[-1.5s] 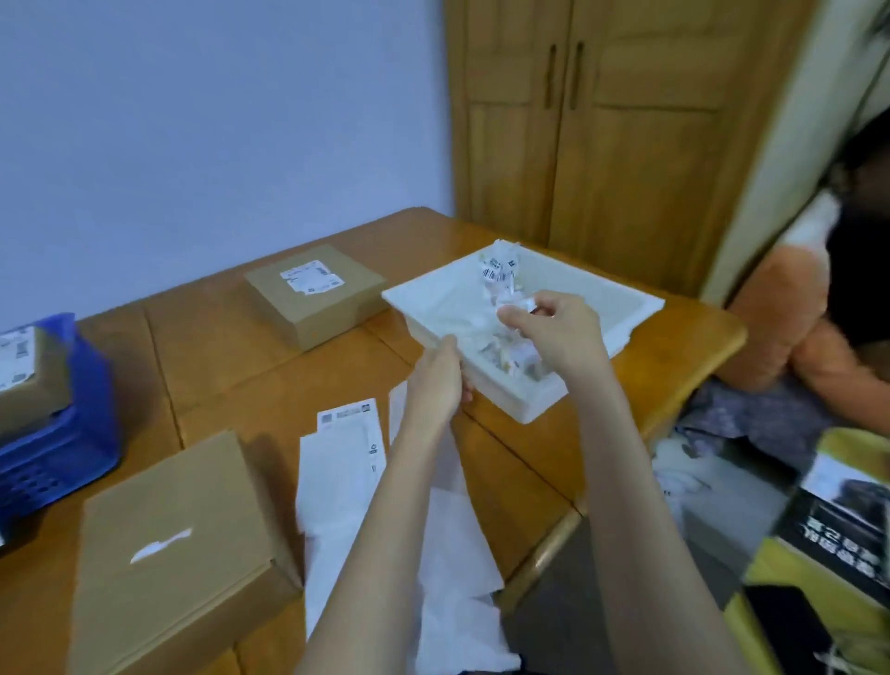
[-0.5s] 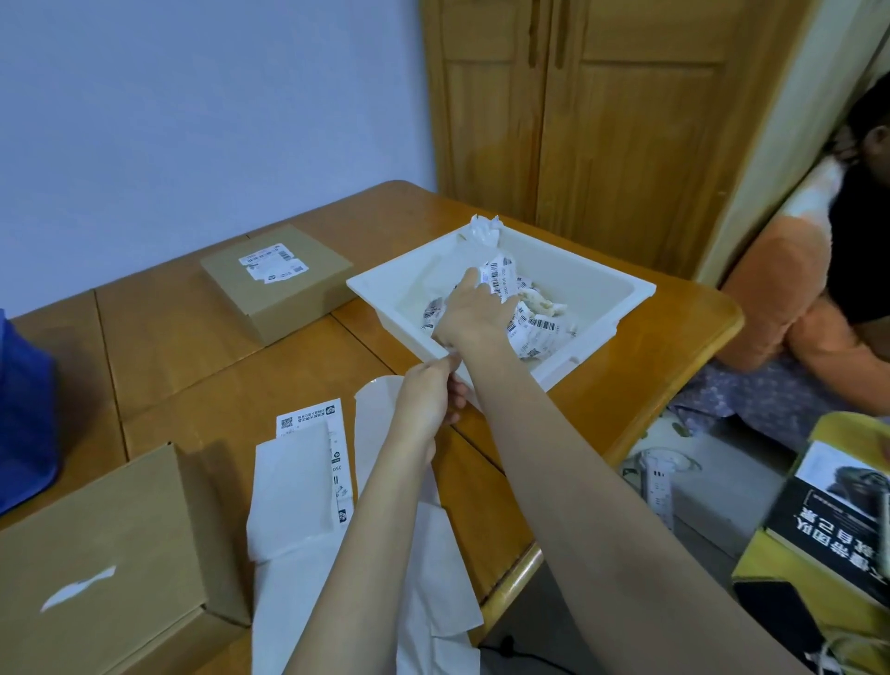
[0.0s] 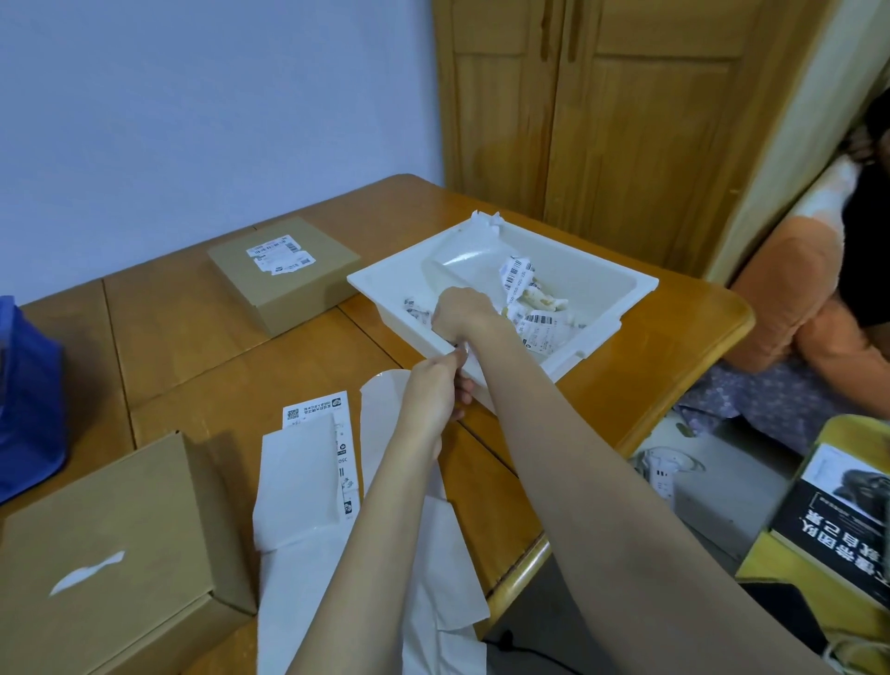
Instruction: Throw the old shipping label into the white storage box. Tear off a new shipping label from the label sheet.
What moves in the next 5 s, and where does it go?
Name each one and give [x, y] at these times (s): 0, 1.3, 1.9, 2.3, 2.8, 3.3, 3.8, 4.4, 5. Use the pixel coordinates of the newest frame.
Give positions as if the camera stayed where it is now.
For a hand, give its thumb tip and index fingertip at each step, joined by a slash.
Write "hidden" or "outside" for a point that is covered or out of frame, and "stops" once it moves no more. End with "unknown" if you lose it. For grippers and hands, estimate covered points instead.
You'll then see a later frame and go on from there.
crumpled old shipping label: [420, 310] [400, 302] [394, 302] [401, 309] [398, 306] stops
new white shipping label: [299, 482] [299, 482] [299, 482] [299, 482] [299, 482] [299, 482] [299, 482] [297, 460] [263, 442]
white label backing paper piece: [292, 585] [292, 585] [292, 585] [292, 585] [292, 585] [292, 585] [292, 585] [337, 605] [297, 546]
left hand: [460, 346]/[472, 378] [449, 350]/[459, 379] [447, 348]/[457, 379] [447, 348]/[457, 379] [446, 349]/[456, 379] [445, 349]/[458, 380] [352, 361]/[361, 369] [315, 491]/[269, 447] [262, 384]/[247, 391]
right hand: [450, 325]/[447, 333] [434, 318]/[427, 324] [429, 307]/[426, 316] [437, 309]/[427, 307] [435, 311]/[415, 312] [443, 283]/[424, 284] [352, 302]/[334, 303] [322, 495]/[299, 410] [334, 437]/[325, 442]

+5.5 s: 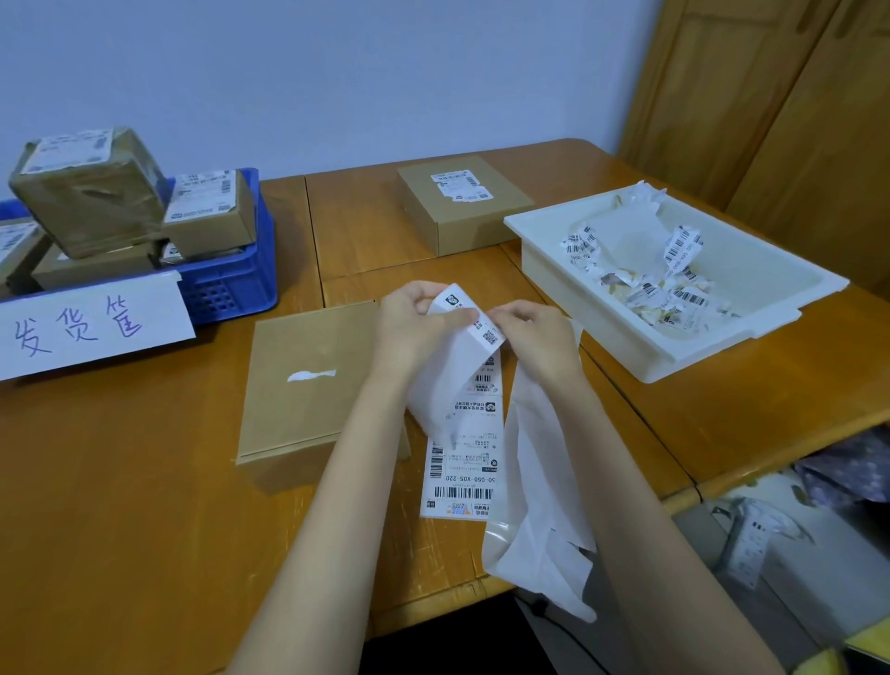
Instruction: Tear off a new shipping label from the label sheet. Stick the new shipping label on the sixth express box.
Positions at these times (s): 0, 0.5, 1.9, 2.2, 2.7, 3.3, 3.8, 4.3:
new white shipping label: [456, 341] [456, 335] [476, 256] [434, 255] [476, 284] [490, 245] [448, 256] [274, 330]
white label backing paper piece: [434, 401] [426, 390] [581, 275] [585, 270] [559, 244] [631, 232] stops
left hand: [474, 314]/[455, 297] [460, 303]/[469, 309] [411, 314]/[426, 297] [422, 298]/[417, 293] [505, 343]/[514, 355] [472, 285]/[476, 295] [421, 258]/[425, 276] [285, 334]/[280, 360]
right hand: [493, 311]/[480, 317] [477, 308]/[475, 306] [645, 270]/[636, 268] [650, 272]/[641, 268] [607, 264]/[594, 269] [499, 303]/[502, 295] [493, 239]/[477, 285] [346, 329]/[369, 348]

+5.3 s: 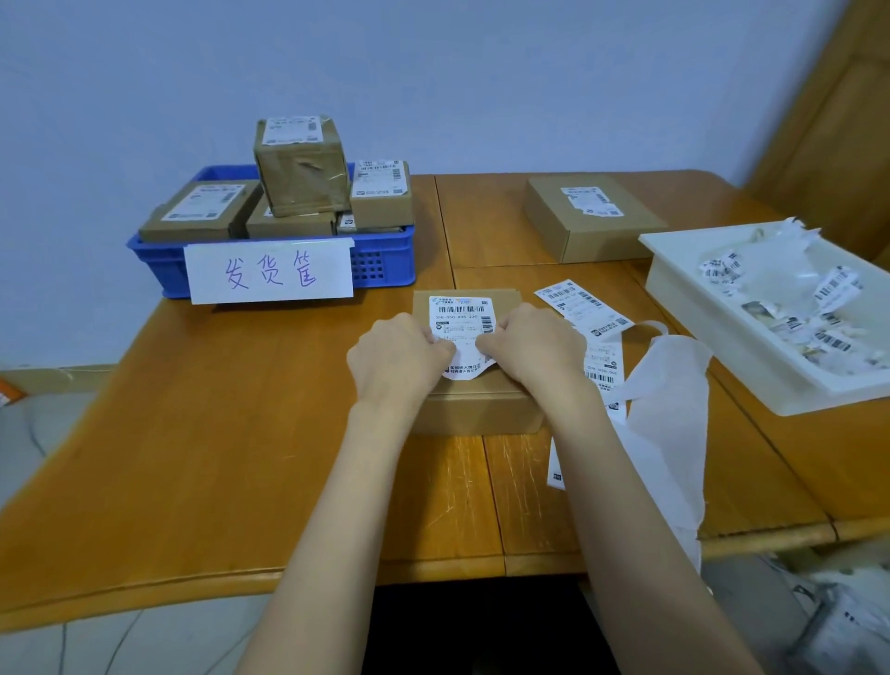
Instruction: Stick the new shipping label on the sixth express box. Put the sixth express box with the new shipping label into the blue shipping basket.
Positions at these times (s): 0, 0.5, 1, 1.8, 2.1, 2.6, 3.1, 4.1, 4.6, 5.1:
new white shipping label: [462, 334] [469, 345] [467, 340] [461, 336] [457, 340] [466, 338] [457, 345] [300, 313] [189, 232] [126, 4]
small flat cardboard box: [470, 362] [470, 362] [472, 352] [471, 355] [473, 354] [475, 350] [467, 356] [284, 333] [179, 207] outside
left hand: [442, 336]/[429, 355] [473, 334]/[443, 300] [460, 328]/[436, 295] [409, 306]/[435, 295] [412, 307]/[436, 296] [439, 319]/[434, 295] [465, 351]/[417, 352] [293, 321]/[270, 331] [186, 232]/[167, 252] outside/[107, 51]
right hand: [488, 334]/[507, 343] [475, 319]/[453, 321] [502, 285]/[488, 272] [445, 362]/[441, 361] [453, 333]/[441, 329] [479, 359]/[506, 324] [485, 354]/[517, 351] [334, 315]/[373, 311] [226, 245]/[267, 254] [159, 10]/[214, 62]

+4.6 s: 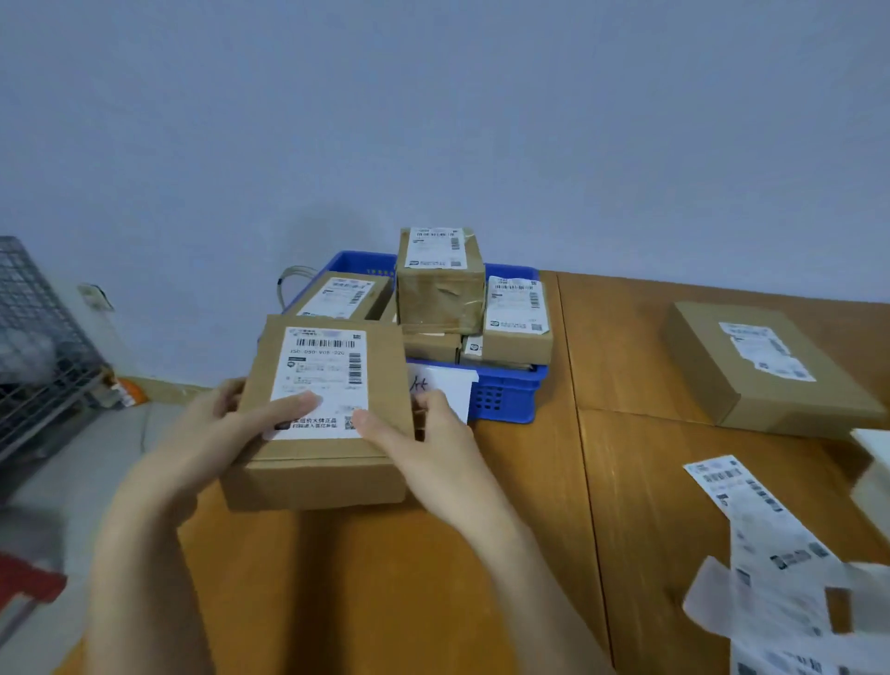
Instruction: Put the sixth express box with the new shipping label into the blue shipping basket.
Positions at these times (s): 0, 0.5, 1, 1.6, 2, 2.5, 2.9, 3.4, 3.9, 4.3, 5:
new white shipping label: [320, 383] [318, 172] [338, 168] [353, 149] [381, 186] [390, 239] [387, 282] [387, 284] hidden hidden [372, 274]
small flat cardboard box: [323, 406] [323, 202] [343, 188] [362, 167] [390, 185] [388, 222] [383, 261] stops
tape-wrapped cardboard box: [439, 278] [439, 278] [439, 278] [439, 278] [439, 278] [439, 278] [439, 278] [439, 278] [439, 278] [438, 276] [478, 191]
left hand: [321, 412]/[293, 383] [302, 112]/[286, 187] [328, 150]/[299, 174] [349, 144]/[327, 173] [381, 184]/[316, 186] [377, 204]/[362, 188] [371, 268]/[357, 238] [367, 271]/[353, 234] [416, 186]/[403, 195] [453, 233]/[422, 247] [470, 164]/[443, 194]
right hand: [355, 411]/[391, 402] [345, 165]/[382, 204] [354, 153]/[388, 182] [378, 134]/[396, 147] [402, 158]/[418, 133] [403, 221]/[408, 187] [416, 245]/[407, 235] [402, 243]/[420, 233] [453, 181]/[473, 212] [439, 256]/[475, 272] [487, 197]/[520, 162]

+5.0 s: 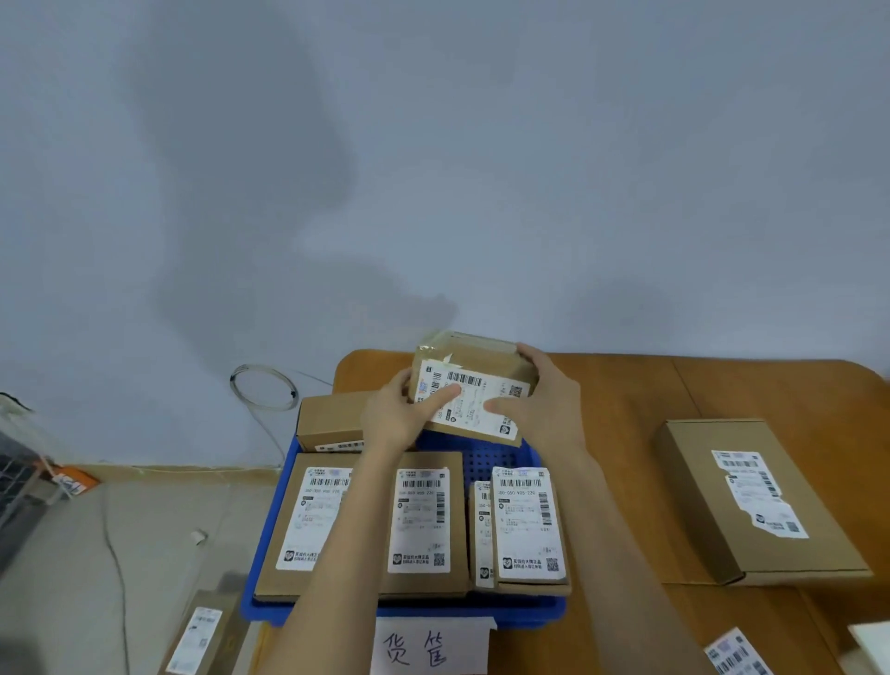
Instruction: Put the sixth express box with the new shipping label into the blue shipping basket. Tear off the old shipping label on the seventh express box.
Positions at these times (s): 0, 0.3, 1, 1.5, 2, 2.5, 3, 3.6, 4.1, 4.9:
tape-wrapped cardboard box: [471, 388] [481, 402] [482, 418] [476, 426] [467, 426] stops
large flat cardboard box with torn label: [755, 500] [755, 500] [755, 500] [755, 500] [738, 501] [701, 496] [703, 458] [743, 539] outside outside
left hand: [464, 382]/[428, 377] [476, 418]/[431, 400] [464, 443]/[431, 423] [458, 456]/[422, 427] [693, 416]/[641, 390] [767, 550]/[689, 508] [788, 557]/[716, 503] outside/[708, 623] outside outside
right hand: [486, 409]/[515, 348] [499, 432]/[517, 378] [511, 454]/[523, 417] [503, 445]/[508, 418] [737, 432]/[792, 435] [783, 531]/[848, 549] [819, 521]/outside outside outside outside

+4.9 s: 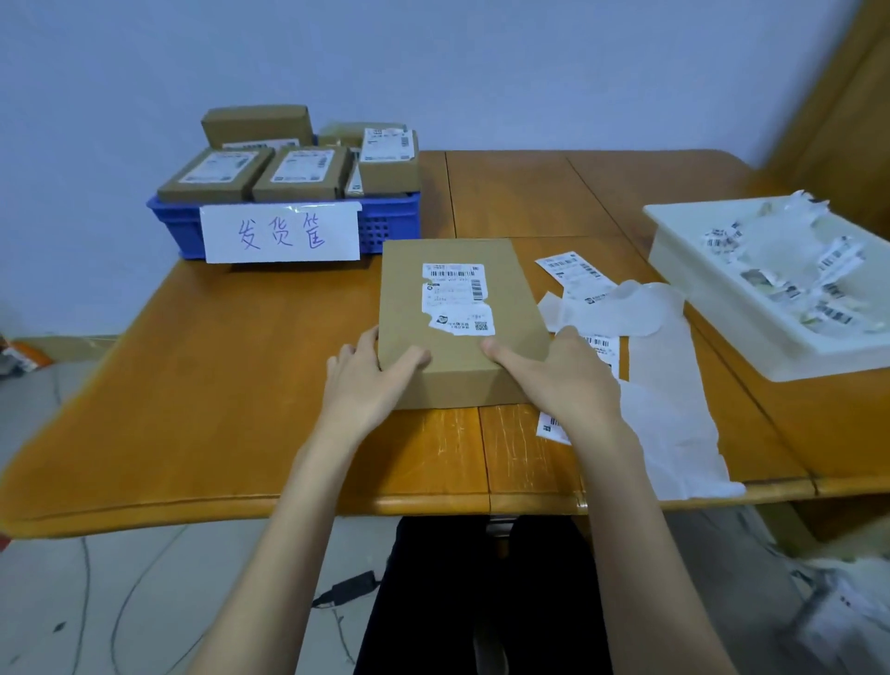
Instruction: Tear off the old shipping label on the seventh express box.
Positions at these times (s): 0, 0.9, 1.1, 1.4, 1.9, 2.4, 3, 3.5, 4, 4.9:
left hand: [421, 348]/[382, 324] [395, 276]/[391, 254] stops
right hand: [483, 334]/[545, 343] [434, 264]/[418, 262] [436, 261]/[421, 264] [436, 260]/[420, 264] [429, 259]/[422, 261] [431, 262]/[420, 263] [433, 263]/[422, 259] [439, 265]/[430, 263] [438, 266]/[422, 262] [428, 265]/[416, 266]

